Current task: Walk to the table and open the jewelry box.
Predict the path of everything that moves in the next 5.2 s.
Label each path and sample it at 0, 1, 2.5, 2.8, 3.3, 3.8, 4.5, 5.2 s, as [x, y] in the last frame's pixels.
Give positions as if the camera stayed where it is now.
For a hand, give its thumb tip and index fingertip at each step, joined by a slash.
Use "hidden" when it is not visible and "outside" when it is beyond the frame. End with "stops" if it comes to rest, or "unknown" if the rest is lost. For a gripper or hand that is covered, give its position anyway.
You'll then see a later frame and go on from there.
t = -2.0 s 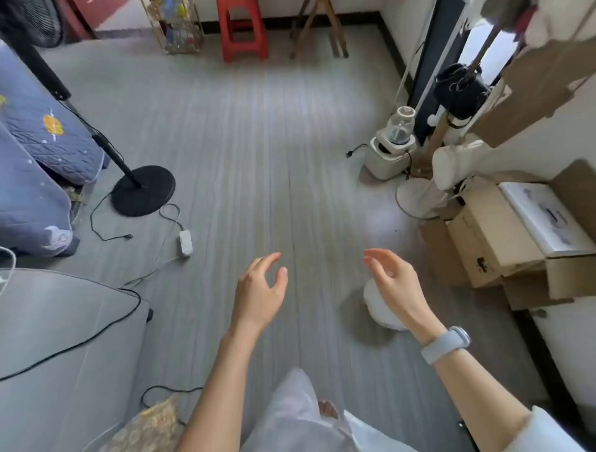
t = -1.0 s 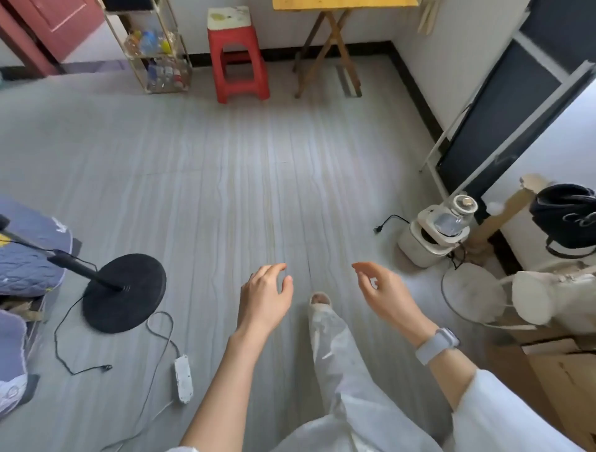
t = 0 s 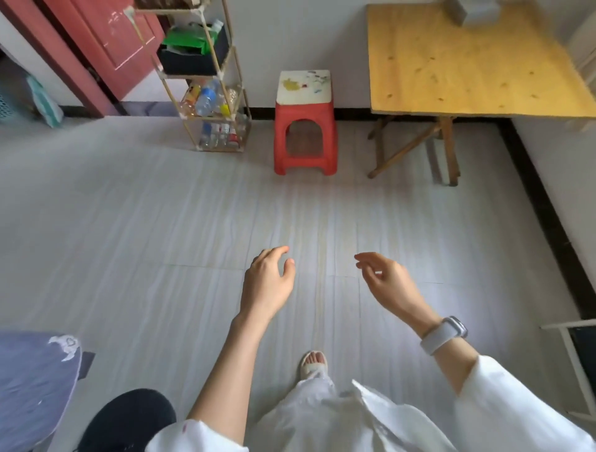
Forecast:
gray jewelry box: [475, 9] [475, 9] [475, 9] [475, 9] [469, 12] [447, 18] [430, 30] [427, 25]
left hand: [287, 258]/[285, 246] [317, 42]/[317, 42] outside outside [451, 2]/outside [427, 8]/outside [403, 22]/[411, 11] [407, 5]/[412, 5]
right hand: [366, 264]/[353, 257] [359, 47]/[353, 51] [446, 6]/[445, 11] outside/[457, 1] [458, 15]/[474, 12] [434, 19]/[451, 15] [408, 30]/[414, 22] [416, 26]/[430, 22]

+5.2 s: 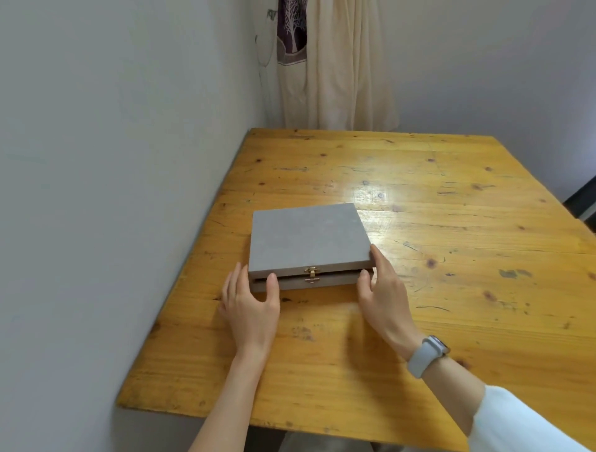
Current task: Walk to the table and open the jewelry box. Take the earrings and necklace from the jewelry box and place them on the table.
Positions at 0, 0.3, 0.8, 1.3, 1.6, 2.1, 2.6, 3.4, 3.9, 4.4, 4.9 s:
gray jewelry box: [310, 244] [311, 238] [309, 224] [309, 223] [311, 221] [308, 222] [309, 221] [304, 217] stops
blue feather earrings: hidden hidden [269, 180] [269, 180] [270, 180] [270, 181] [264, 181] [376, 258] [412, 283] [418, 264] [417, 269]
left hand: [274, 273]/[246, 259] [270, 211]/[234, 189] [249, 156]/[243, 131] [248, 154]/[246, 133] [249, 154]/[246, 132] [247, 153]/[246, 132] [247, 155]/[246, 132] [339, 238]/[348, 223] [408, 279]/[419, 276] [422, 285]/[416, 276] [439, 301]/[425, 272]
right hand: [362, 269]/[371, 238] [356, 209]/[377, 173] [339, 166]/[348, 132] [262, 162]/[272, 163] [269, 162]/[269, 165] [274, 161]/[275, 164] [270, 157]/[267, 164] [374, 230]/[373, 232] [411, 252]/[414, 257] [417, 242]/[412, 239] [436, 264]/[410, 241]

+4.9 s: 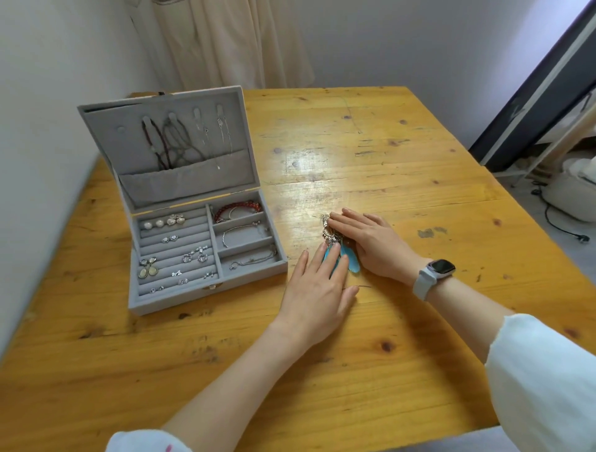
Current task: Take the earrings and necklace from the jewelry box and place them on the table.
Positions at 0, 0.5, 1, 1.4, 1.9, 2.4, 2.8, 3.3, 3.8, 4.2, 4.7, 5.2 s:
red beaded necklace: [155, 144] [155, 144] [153, 143] [155, 138] [101, 54] [270, 95] [399, 203] [407, 221] [390, 239] [390, 236] [383, 241] [383, 246]
left hand: [358, 282]/[345, 247] [257, 189]/[260, 183] [114, 148]/[93, 92] [123, 166]/[103, 110] [107, 95]/[89, 37] [235, 133]/[284, 144] [311, 242]/[323, 244] [431, 237]/[385, 164] [383, 271]/[376, 245] [392, 274]/[390, 236] [398, 319]/[390, 293] [401, 331]/[405, 300]
right hand: [357, 236]/[328, 214] [300, 167]/[276, 153] [144, 114]/[158, 116] [139, 95]/[150, 97] outside outside [421, 94]/[425, 98] [435, 129]/[422, 126] [401, 180]/[387, 178] [380, 183]/[368, 180] [377, 215]/[366, 193] [371, 211]/[363, 188]

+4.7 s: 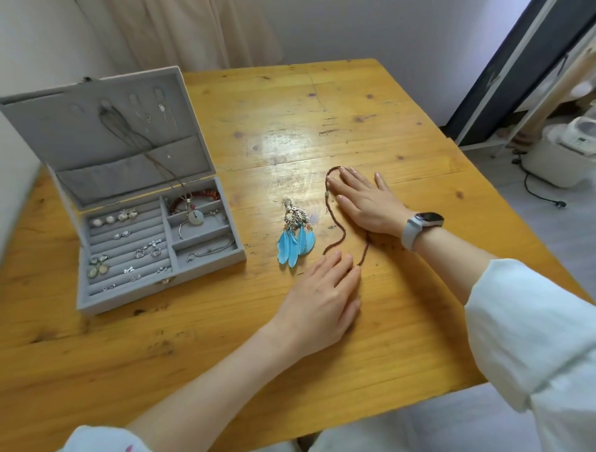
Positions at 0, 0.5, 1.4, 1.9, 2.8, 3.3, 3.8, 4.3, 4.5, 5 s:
gray jewelry box: [144, 194] [144, 194] [144, 194] [164, 202] [159, 202] [144, 199] stops
cord necklace with white pendant: [151, 158] [151, 158] [151, 158] [156, 164] [64, 109] [53, 77] [284, 209] [371, 199] [405, 198] [389, 208]
left hand: [356, 299]/[351, 273] [358, 310]/[364, 279] [223, 188]/[233, 172] [70, 143]/[38, 87] [63, 130]/[21, 71] [148, 137]/[159, 94] [278, 224]/[298, 225] [344, 232]/[357, 231] [379, 233]/[381, 242] [378, 243]/[368, 228]
right hand: [339, 195]/[328, 173] [332, 192]/[324, 169] [257, 140]/[242, 133] [116, 123]/[141, 122] [49, 55]/[41, 62] outside [306, 166]/[293, 151] [416, 140]/[411, 125] [427, 138]/[413, 133] [382, 166]/[372, 156]

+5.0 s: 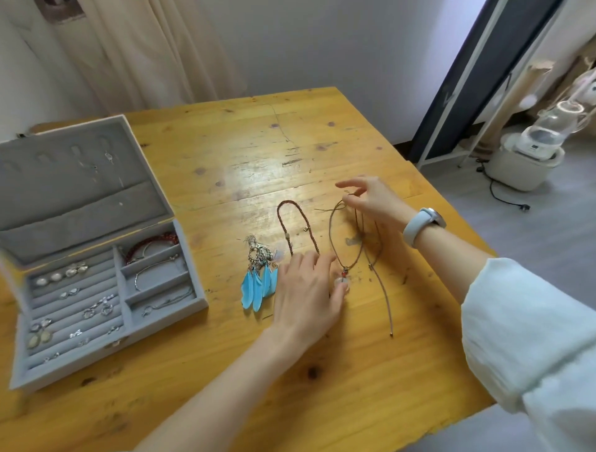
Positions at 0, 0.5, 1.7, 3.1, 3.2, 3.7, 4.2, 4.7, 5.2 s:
gray jewelry box: [93, 252] [93, 252] [113, 251] [114, 249] [109, 250] [101, 248] stops
cord necklace with white pendant: [352, 240] [353, 249] [202, 367] stops
thin silver pendant necklace: [87, 165] [87, 165] hidden outside outside [94, 199] [212, 249] [199, 248] [200, 241]
left hand: [343, 278]/[333, 261] [355, 314]/[351, 276] [36, 180]/[2, 132] [21, 174]/outside [7, 165]/outside [134, 232]/[170, 236] [186, 271]/[188, 262] [180, 265]/[182, 254] [175, 270]/[180, 255]
right hand: [344, 195]/[334, 185] [340, 217]/[333, 193] [107, 154]/[103, 148] outside outside [118, 68]/[122, 79] [272, 199]/[274, 203] [263, 204]/[263, 210] [267, 198]/[270, 202]

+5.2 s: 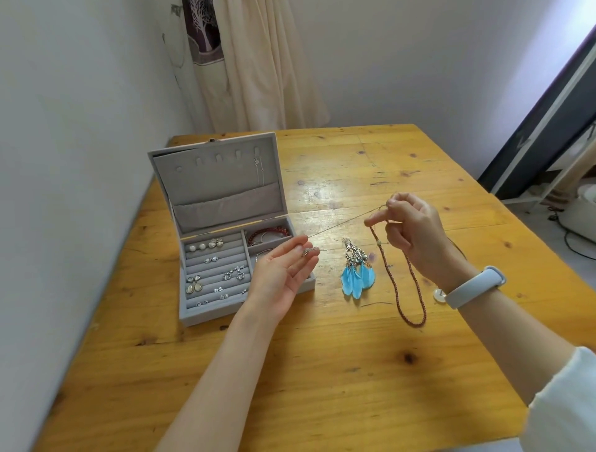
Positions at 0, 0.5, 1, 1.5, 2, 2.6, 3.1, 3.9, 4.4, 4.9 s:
thin silver pendant necklace: [343, 226] [342, 231] [344, 236] [397, 237] [417, 238] [430, 241] [501, 254] [484, 239] [487, 244] [492, 259]
left hand: [306, 249]/[311, 238] [314, 250]/[313, 231] [325, 267]/[323, 239] [357, 287]/[359, 255] [379, 279]/[385, 264] [400, 274]/[407, 266] [474, 284]/[467, 273] [483, 286]/[477, 268] [496, 295]/[489, 275] [408, 223]/[409, 215]
right hand: [387, 203]/[392, 205] [388, 208]/[393, 211] [389, 201]/[397, 201] [423, 191]/[424, 181] [447, 204]/[434, 190] [455, 197]/[444, 187] [505, 218]/[499, 215] [489, 219]/[472, 207] [480, 230]/[459, 209] [435, 195]/[419, 184]

